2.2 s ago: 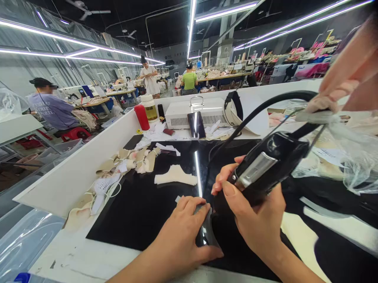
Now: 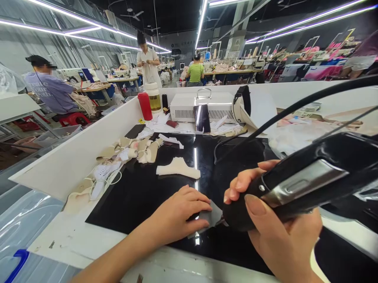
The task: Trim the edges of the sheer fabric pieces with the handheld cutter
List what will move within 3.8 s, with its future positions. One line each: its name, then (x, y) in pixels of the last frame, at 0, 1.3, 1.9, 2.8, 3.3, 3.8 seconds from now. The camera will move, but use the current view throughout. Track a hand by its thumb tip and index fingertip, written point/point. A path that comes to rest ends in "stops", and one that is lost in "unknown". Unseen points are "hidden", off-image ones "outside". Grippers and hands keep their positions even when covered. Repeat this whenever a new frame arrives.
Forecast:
black handheld electric cutter: (301, 184) (306, 177) (295, 185) (337, 181) (325, 182) (353, 182)
sheer gray fabric piece: (209, 216) (211, 214) (208, 215) (218, 221) (217, 221) (221, 220)
left hand: (209, 226)/(217, 214) (205, 234)/(217, 221) (208, 247)/(217, 223) (221, 258)/(226, 227) (218, 253)/(224, 225) (216, 252)/(224, 227)
right hand: (243, 190)/(262, 170) (246, 180)/(266, 164) (240, 192)/(254, 171) (267, 183)/(290, 167) (260, 182)/(282, 167) (275, 179)/(302, 167)

